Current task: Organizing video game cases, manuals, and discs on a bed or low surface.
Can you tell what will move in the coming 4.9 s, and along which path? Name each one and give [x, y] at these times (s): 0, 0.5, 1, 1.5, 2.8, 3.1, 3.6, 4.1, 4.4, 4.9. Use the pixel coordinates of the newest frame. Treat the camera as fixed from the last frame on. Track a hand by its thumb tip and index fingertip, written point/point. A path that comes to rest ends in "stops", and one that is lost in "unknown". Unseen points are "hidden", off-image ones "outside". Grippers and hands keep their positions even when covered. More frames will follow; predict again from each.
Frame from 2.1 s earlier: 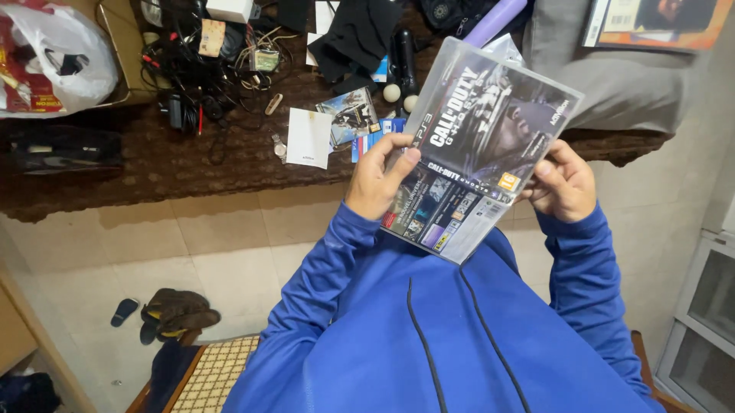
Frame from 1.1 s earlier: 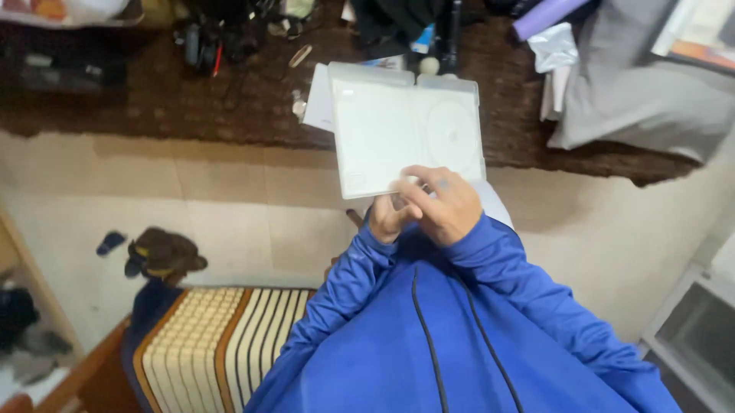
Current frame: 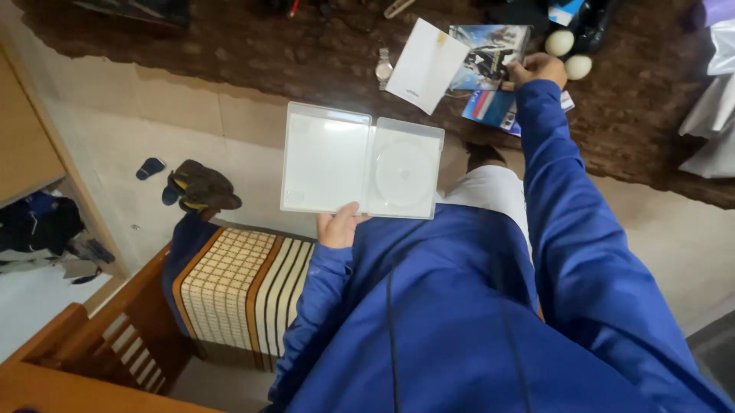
Call of Duty Ghosts PS3 game case: [363, 162] [402, 122] [425, 96] [405, 82] [306, 141] [319, 143] [325, 138] [330, 128] [330, 128] [333, 122]
Destiny game manual: [488, 57] [532, 85] [524, 86] [462, 109] [423, 85] [422, 94] [480, 125] [529, 175] [514, 141] [570, 140]
left hand: [354, 206]/[347, 184] [389, 167]/[388, 145] [418, 157]/[414, 124] [410, 143]/[418, 110] [303, 182]/[300, 156] [312, 182]/[309, 154] [317, 175]/[317, 151] [318, 167]/[323, 144] [317, 167]/[319, 141] [316, 161]/[323, 139]
right hand: [513, 64]/[528, 62] [551, 128]/[559, 111] [568, 118]/[580, 103] [507, 139]/[501, 127] [433, 97]/[437, 96] [432, 97]/[437, 96] [483, 139]/[490, 130] [520, 178]/[519, 165] [508, 155]/[508, 142] [584, 154]/[592, 146]

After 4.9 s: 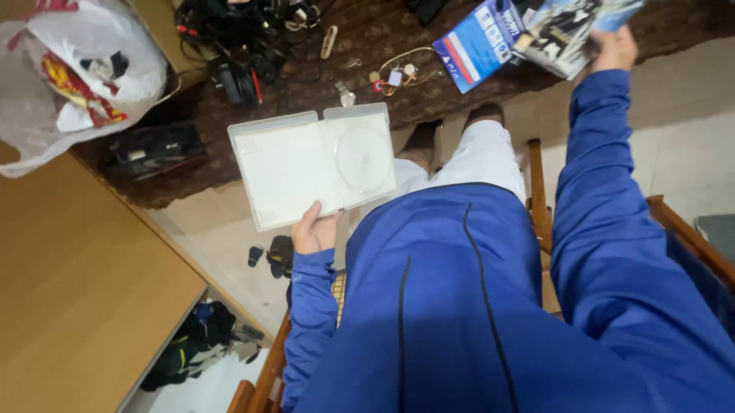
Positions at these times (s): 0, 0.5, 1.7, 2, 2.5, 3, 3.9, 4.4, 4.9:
Call of Duty Ghosts PS3 game case: [314, 164] [329, 158] [363, 142] [362, 144] [379, 122] [375, 108] [351, 124] [372, 133] [372, 130]
Destiny game manual: [568, 30] [601, 24] hidden hidden hidden hidden hidden hidden hidden
blue PS4 leaflet: [479, 44] [496, 38] [604, 10] [656, 9] [646, 23] [417, 168] [300, 228] [271, 239] [265, 241]
left hand: [317, 204]/[316, 182] [328, 200]/[324, 177] [362, 186]/[358, 162] [362, 186]/[360, 163] [375, 173]/[372, 150] [413, 166]/[405, 132] [382, 186]/[372, 152] [382, 192]/[373, 159] [371, 195]/[363, 164]
right hand: [597, 33]/[601, 19] [492, 69]/[503, 71] [606, 24]/[625, 22] [637, 18]/[652, 14] [632, 34]/[647, 7] [465, 122]/[467, 82] [393, 149]/[395, 127] [389, 152]/[391, 130] [370, 174]/[354, 131]

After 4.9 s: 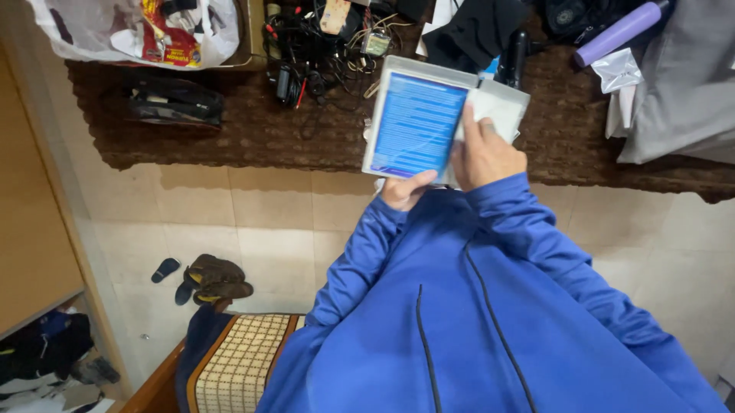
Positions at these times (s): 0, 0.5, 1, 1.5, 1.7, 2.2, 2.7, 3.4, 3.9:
Call of Duty Ghosts PS3 game case: [450, 124] [346, 164] [418, 160] [468, 153] [514, 150] [558, 153] [530, 175] [459, 214] [455, 235]
blue PS4 leaflet: [418, 126] [309, 167] [361, 159] [420, 151] [444, 151] [528, 160] [497, 161] [429, 199] hidden
left hand: [427, 174]/[428, 150] [333, 204]/[333, 180] [415, 223]/[398, 160] [424, 154]/[444, 134] [453, 150]/[470, 132] [505, 155]/[517, 141] [477, 158]/[489, 149] [441, 196]/[454, 205] [460, 220]/[466, 200]
right hand: [457, 141]/[466, 103] [435, 174]/[429, 166] [454, 165]/[449, 155] [547, 168]/[559, 143] [611, 166]/[648, 131] [576, 188]/[614, 145] [513, 183]/[557, 140] [471, 218]/[489, 198] [507, 269]/[500, 256]

